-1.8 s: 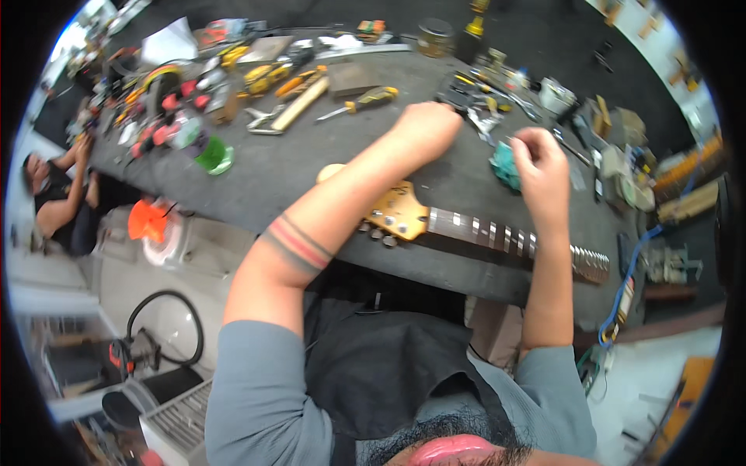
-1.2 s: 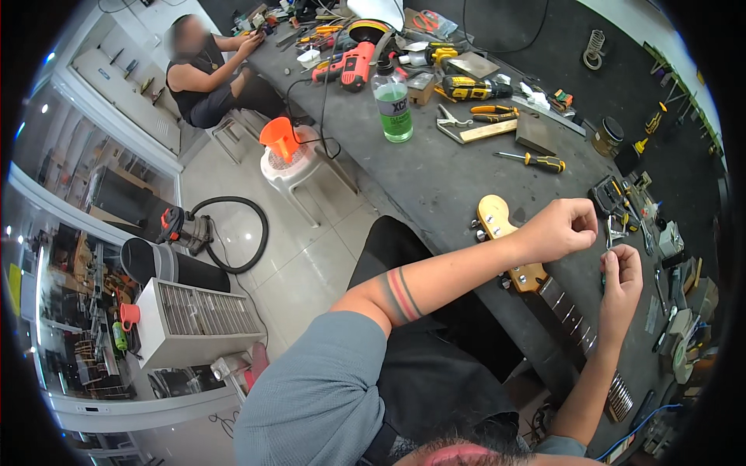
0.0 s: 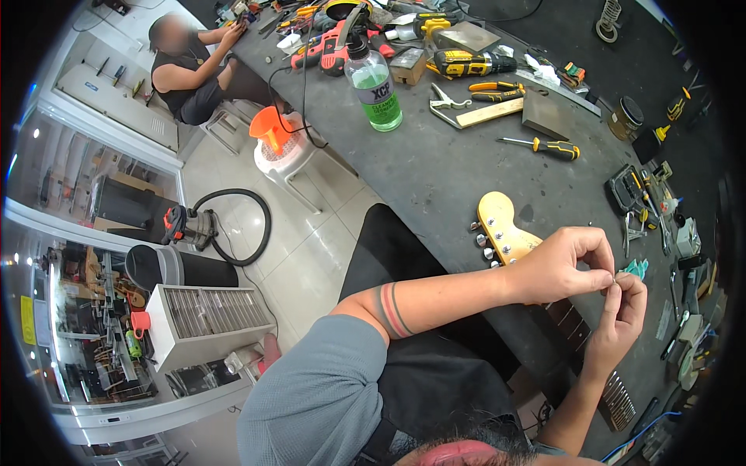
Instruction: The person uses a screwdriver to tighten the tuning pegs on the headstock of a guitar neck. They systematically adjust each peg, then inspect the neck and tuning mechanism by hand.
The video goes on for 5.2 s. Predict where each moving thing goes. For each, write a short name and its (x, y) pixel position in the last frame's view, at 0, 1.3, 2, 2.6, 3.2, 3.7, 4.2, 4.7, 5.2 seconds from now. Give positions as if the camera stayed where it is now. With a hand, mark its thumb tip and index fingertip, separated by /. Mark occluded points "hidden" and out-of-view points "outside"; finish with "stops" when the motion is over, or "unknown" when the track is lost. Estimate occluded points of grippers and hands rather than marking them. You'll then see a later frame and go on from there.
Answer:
small metal string guide with screw: (614, 277) (601, 290) (585, 312) (589, 291) (592, 289) (594, 284) (589, 284) (589, 292) (589, 291)
left hand: (606, 284)/(604, 278) (593, 296)/(596, 291) (582, 307)/(583, 307) (586, 287)/(584, 289) stops
right hand: (615, 287)/(616, 285) (598, 297)/(607, 293) (582, 316)/(589, 309) (580, 300)/(597, 283) (586, 295)/(602, 286) (595, 291)/(603, 295) (610, 286)/(612, 288) (582, 296)/(600, 288) (583, 295)/(598, 290)

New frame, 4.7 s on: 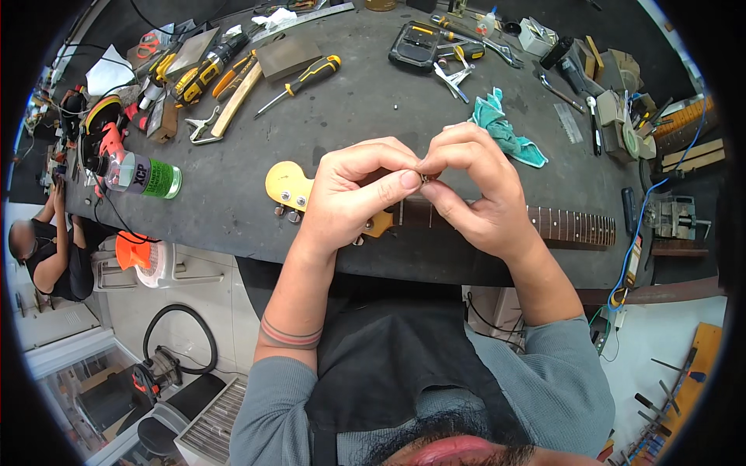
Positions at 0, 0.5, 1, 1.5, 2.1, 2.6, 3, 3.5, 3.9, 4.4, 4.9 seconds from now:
small metal string guide with screw: (423, 178) (423, 177) (417, 179) (417, 193) (428, 185) (357, 172) (291, 197) (342, 203) (370, 206) (374, 213) (351, 194)
tiny metal spacer: (395, 107) (395, 107) (395, 107) (395, 107) (395, 107) (395, 107) (400, 104) (364, 187) (376, 200) (379, 210) hidden
left hand: (416, 181)/(421, 178) (415, 177)/(417, 172) (406, 179)/(411, 178) (411, 191)/(408, 189) (421, 193)/(419, 185) (350, 181)/(345, 176) (293, 205)/(287, 203) (336, 216)/(330, 217) (365, 213)/(356, 213) (369, 219)/(363, 213) (350, 204)/(343, 203)
right hand: (422, 187)/(428, 167) (421, 186)/(429, 169) (415, 189)/(423, 171) (426, 197)/(431, 190) (433, 187)/(438, 183) (411, 131)/(411, 120) (405, 102)/(408, 98) (369, 194)/(362, 183) (379, 210)/(376, 196) (380, 213)/(385, 208) (387, 199)/(391, 194)

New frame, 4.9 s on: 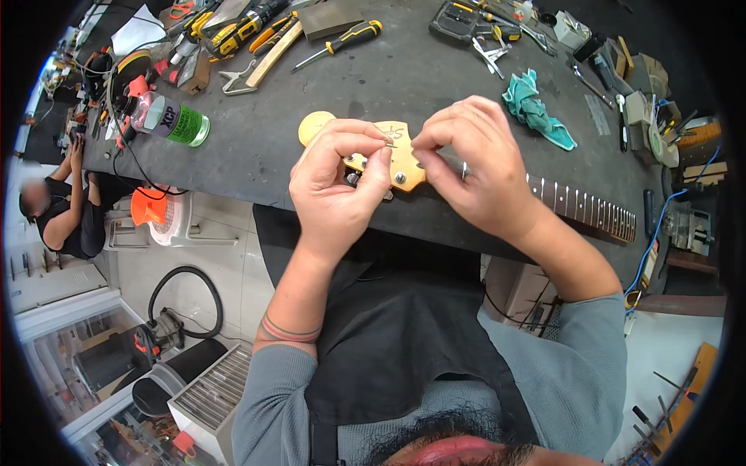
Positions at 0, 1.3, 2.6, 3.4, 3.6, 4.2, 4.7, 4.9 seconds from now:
small metal string guide with screw: (389, 142) (384, 152) (389, 158) hidden hidden hidden (383, 152) (385, 151)
left hand: (386, 153)/(381, 149) (374, 166)/(380, 161) (376, 172)/(386, 163) (374, 171)/(387, 162) (376, 170)/(387, 163) (379, 160)/(388, 152) (327, 56)/(322, 42) (314, 61)/(315, 47)
right hand: (425, 152)/(430, 144) (431, 166)/(431, 153) (400, 163)/(395, 153) (400, 163)/(398, 152) stops

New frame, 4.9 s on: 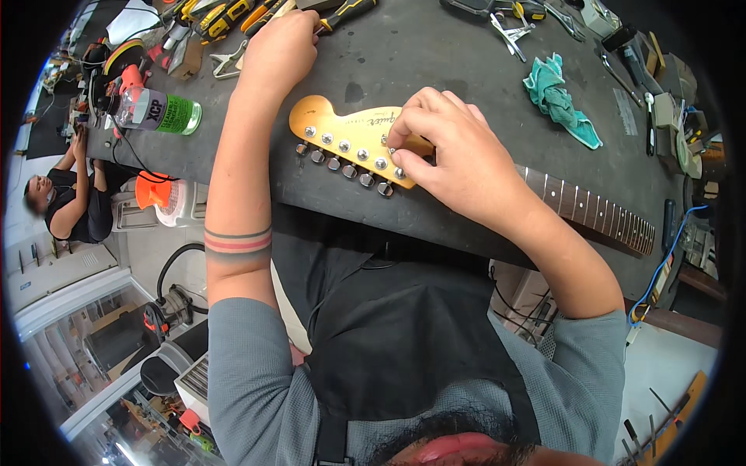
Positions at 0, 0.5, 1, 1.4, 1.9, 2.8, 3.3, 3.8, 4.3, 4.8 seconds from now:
yellow and black screwdriver: (330, 21) (338, 91) (363, 112) (369, 120) (370, 123) (371, 121) (392, 117) (335, 62) (328, 72) (373, 120)
left hand: (311, 37)/(312, 22) (370, 120)/(364, 105) (376, 135)/(370, 127) (374, 138)/(372, 133) (381, 142)/(384, 136) (391, 142)/(371, 127) (390, 142)/(376, 137) (380, 140)/(380, 140) (384, 146)/(383, 142) (389, 140)/(380, 136)

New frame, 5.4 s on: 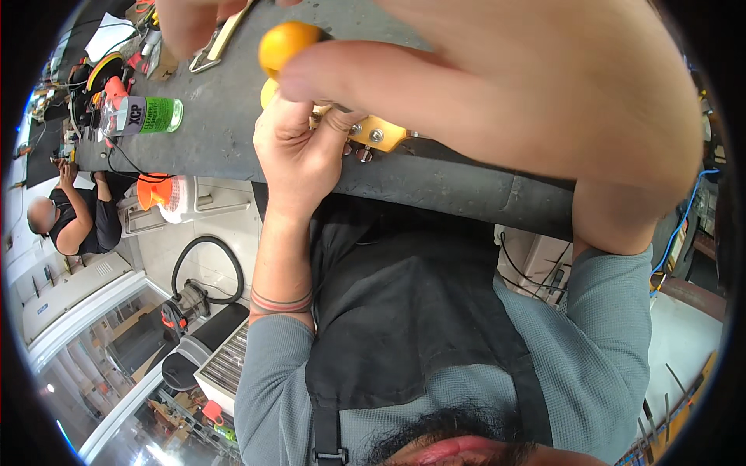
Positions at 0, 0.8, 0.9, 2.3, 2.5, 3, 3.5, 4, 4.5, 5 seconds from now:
yellow and black screwdriver: (297, 49) (332, 87) (335, 90) (293, 48) (315, 88) (259, 63) (288, 45) (286, 85) (211, 99) (219, 91)
left hand: (358, 101)/(351, 89) (357, 103)/(348, 98) (357, 103)/(350, 99) (344, 107)/(340, 109) (349, 103)/(346, 102) (345, 115)/(341, 108) (353, 105)/(348, 101) (310, 100)/(300, 91) (228, 111)/(234, 106) (234, 107)/(240, 98)

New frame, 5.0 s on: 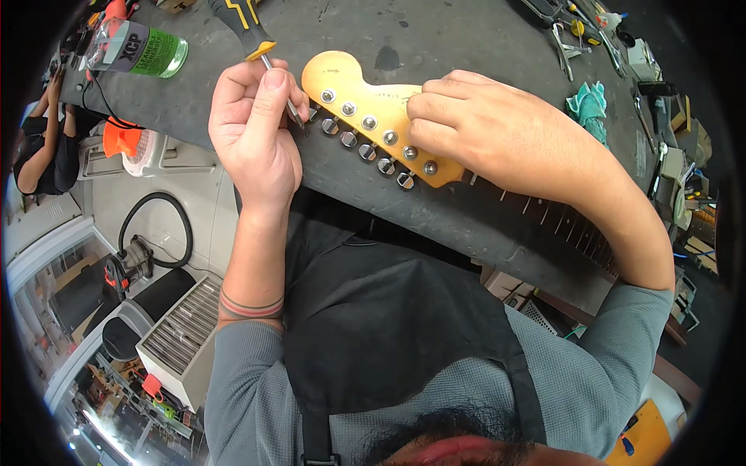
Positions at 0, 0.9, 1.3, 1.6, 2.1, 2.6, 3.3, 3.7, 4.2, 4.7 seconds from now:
yellow and black screwdriver: (256, 45) (261, 46) (260, 48) (231, 60) (428, 86) (451, 122) (474, 82) (496, 79) (513, 109) (535, 98)
left hand: (270, 74)/(279, 64) (273, 75)/(280, 63) (275, 76)/(280, 66) (271, 80)/(275, 71) (427, 126)/(420, 118) (429, 128)/(418, 125) (434, 141)/(436, 120) (508, 174)/(550, 105) (502, 175)/(541, 115) (507, 164)/(542, 110)
right hand: (446, 151)/(432, 135) (444, 154)/(432, 139) (449, 155)/(432, 144) (449, 146)/(439, 133) (499, 62)/outside (463, 121)/(509, 62) (445, 169)/(488, 81) (519, 139)/(504, 58) (445, 149)/(410, 123) (439, 149)/(413, 116)

